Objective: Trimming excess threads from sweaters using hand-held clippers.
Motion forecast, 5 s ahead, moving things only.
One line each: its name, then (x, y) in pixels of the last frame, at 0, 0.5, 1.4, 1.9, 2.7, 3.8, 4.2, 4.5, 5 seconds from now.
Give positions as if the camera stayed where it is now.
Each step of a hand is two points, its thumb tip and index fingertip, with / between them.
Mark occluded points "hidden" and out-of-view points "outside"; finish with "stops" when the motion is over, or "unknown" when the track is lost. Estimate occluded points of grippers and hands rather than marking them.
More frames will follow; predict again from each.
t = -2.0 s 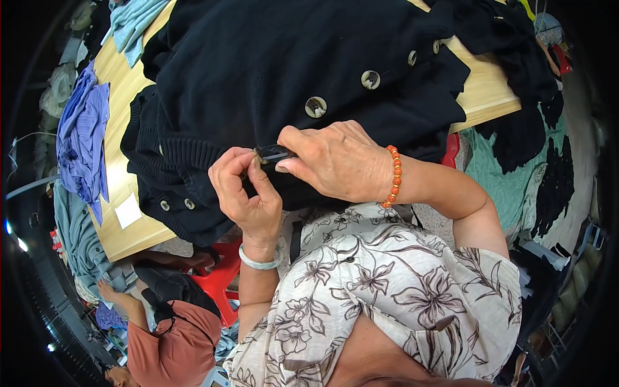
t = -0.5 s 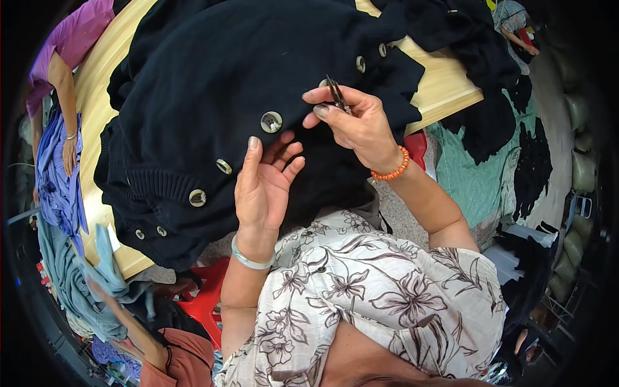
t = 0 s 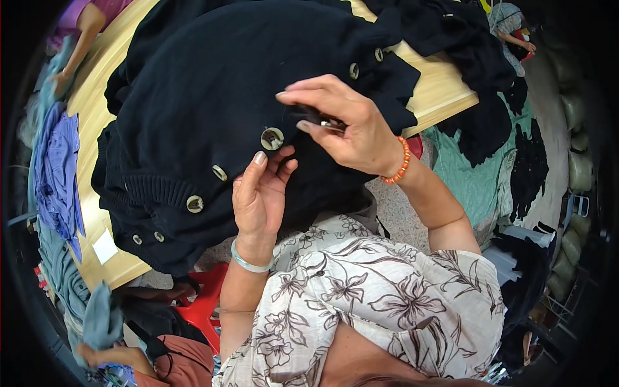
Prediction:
black thread clippers: (322, 122) (296, 149) (319, 151) (311, 141) (312, 142) (322, 105) (280, 83) (278, 79) (288, 82)
black buttoned sweater: (247, 92) (245, 94) (244, 95) (246, 93) (244, 97) (258, 77) (299, 48) (298, 43) (305, 42)
left hand: (256, 155)/(272, 142) (259, 156)/(276, 145) (288, 152)/(294, 144) (290, 151)/(296, 144) (296, 153)/(304, 144) (308, 147)/(300, 126) (296, 113)/(276, 78) (294, 104)/(280, 71) (295, 102)/(295, 90)
right hand: (311, 123)/(287, 99) (312, 139)/(298, 134) (323, 159)/(316, 140) (311, 153)/(324, 138) (318, 151)/(331, 135) (344, 101)/(338, 73) (290, 95)/(292, 89) (291, 93)/(294, 91) (288, 90)/(297, 92)

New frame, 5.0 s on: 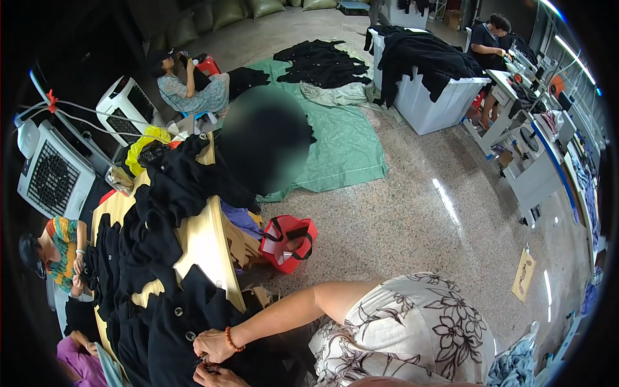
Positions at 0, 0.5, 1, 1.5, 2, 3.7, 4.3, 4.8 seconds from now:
black thread clippers: (203, 359) (200, 367) (202, 366) (203, 367) (202, 357) (221, 369) stops
black buttoned sweater: (174, 353) (174, 357) (174, 359) (175, 363) (176, 365) outside (186, 375) (183, 374)
left hand: (211, 367)/(205, 364) (209, 370)/(203, 366) (212, 371)/(203, 366) (209, 372)/(204, 369) (207, 372)/(206, 372) (218, 375)/(218, 374) (213, 374)/(214, 373) (211, 372)/(211, 371)
right hand: (208, 360)/(211, 354) (208, 366)/(206, 360) (208, 364)/(205, 359) (210, 366)/(206, 361) (208, 364)/(203, 353) (225, 369)/(220, 361) stops

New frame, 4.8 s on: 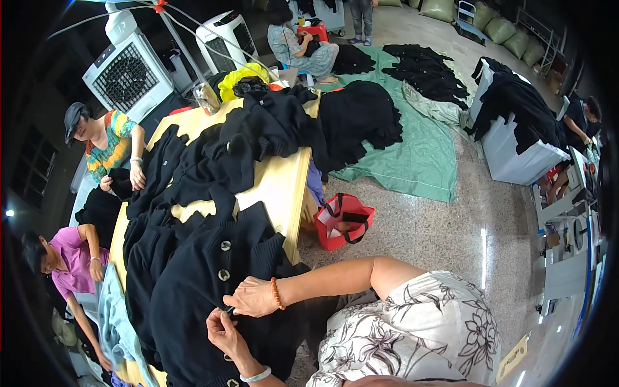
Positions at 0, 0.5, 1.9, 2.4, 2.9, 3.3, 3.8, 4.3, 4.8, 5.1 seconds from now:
black thread clippers: (230, 310) (250, 292) (247, 240) (252, 247) (260, 265) (256, 255) (270, 241) (273, 245) (273, 247) (275, 270)
left hand: (221, 310)/(222, 310) (248, 328)/(249, 330) (245, 299)/(227, 294) (250, 274)/(229, 264) (247, 286)/(245, 288) (242, 294)/(244, 292) (236, 304)/(239, 303) (259, 282)/(248, 283) (251, 295)/(250, 296) (247, 303)/(246, 303)
right hand: (238, 312)/(240, 300) (249, 299)/(253, 288) (240, 249)/(246, 255) (243, 256)/(255, 266) (248, 273)/(252, 275) (246, 269)/(249, 270) (260, 258)/(261, 257) (262, 262)/(265, 260) (264, 261)/(267, 261) (273, 280)/(271, 266)

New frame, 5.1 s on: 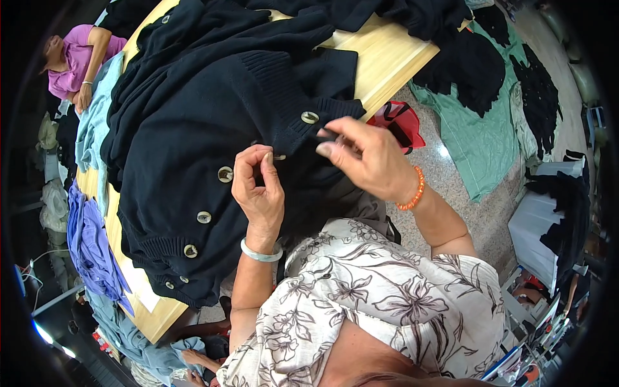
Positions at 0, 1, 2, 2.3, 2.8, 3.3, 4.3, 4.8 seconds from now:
black thread clippers: (334, 138) (288, 166) (294, 163) (339, 159) (339, 97) (350, 107) (365, 100) (375, 93)
black buttoned sweater: (203, 140) (213, 133) (215, 136) (214, 135) (216, 136) (220, 131) stops
left hand: (267, 155)/(268, 155) (274, 162)/(276, 161) (288, 164)/(288, 163) (307, 205)/(305, 206) (311, 151)/(294, 123) (329, 136)/(308, 111) (301, 140)/(296, 138) (294, 153)/(278, 139)
right hand: (324, 149)/(330, 131) (295, 176)/(303, 166) (302, 177)/(313, 167) (326, 168)/(338, 161) (325, 102)/(323, 112) (333, 113)/(332, 129) (349, 106)/(346, 119) (362, 96)/(358, 110)

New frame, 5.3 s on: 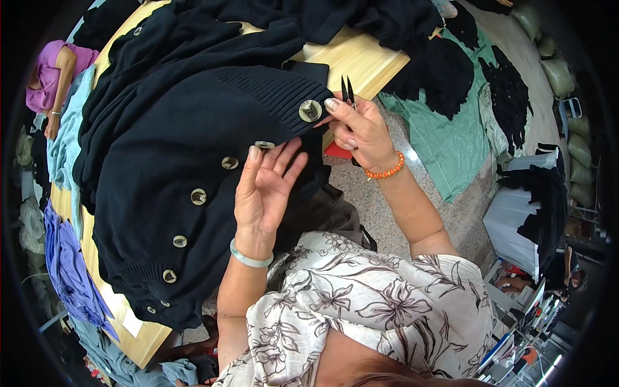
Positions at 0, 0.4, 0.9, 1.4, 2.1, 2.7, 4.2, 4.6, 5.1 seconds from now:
black thread clippers: (348, 95) (354, 100) (344, 116) (328, 136) (315, 137) (330, 141) (345, 91) (358, 79) (363, 71)
left hand: (252, 149)/(273, 137) (245, 160)/(267, 147) (282, 135)/(302, 131) (281, 136)/(301, 135) (283, 136)/(303, 136) (282, 138)/(303, 137) (277, 143)/(292, 135) (232, 159)/(245, 141) (205, 179)/(215, 160)
right hand: (333, 101)/(327, 100) (330, 108)/(328, 104) (323, 123)/(321, 121) (325, 149)/(333, 132) (317, 149)/(326, 135) (326, 152)/(335, 142) (330, 99)/(331, 106) (340, 83)/(339, 91) (345, 77)/(348, 83)

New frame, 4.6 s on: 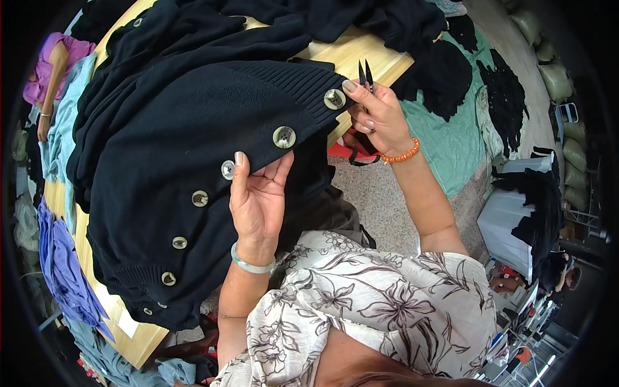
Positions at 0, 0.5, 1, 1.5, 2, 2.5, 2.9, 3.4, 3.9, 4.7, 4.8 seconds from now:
black thread clippers: (367, 80) (371, 72) (369, 65) (376, 60) (369, 58) (366, 62) (241, 231) (212, 235) (240, 192) (211, 246) (210, 246)
black buttoned sweater: (193, 140) (192, 146) (186, 154) (172, 172) (170, 176) (168, 169) (160, 185) (158, 189) (155, 189) (151, 190) (149, 189)
left hand: (235, 158)/(250, 140) (206, 179)/(218, 159) (204, 188)/(216, 164) (182, 224)/(188, 211) (184, 271)/(185, 245) (182, 260)/(187, 238) (182, 259)/(188, 236) (187, 260)/(196, 238) unknown
right hand: (349, 84)/(347, 91) (353, 77)/(355, 84) (356, 71)/(354, 74) (364, 63)/(359, 68) (358, 62)/(363, 71) (352, 66)/(357, 71) (232, 209)/(207, 219) (210, 213)/(188, 225) (216, 205)/(220, 199) (207, 220)/(192, 229) (208, 219)/(192, 231)

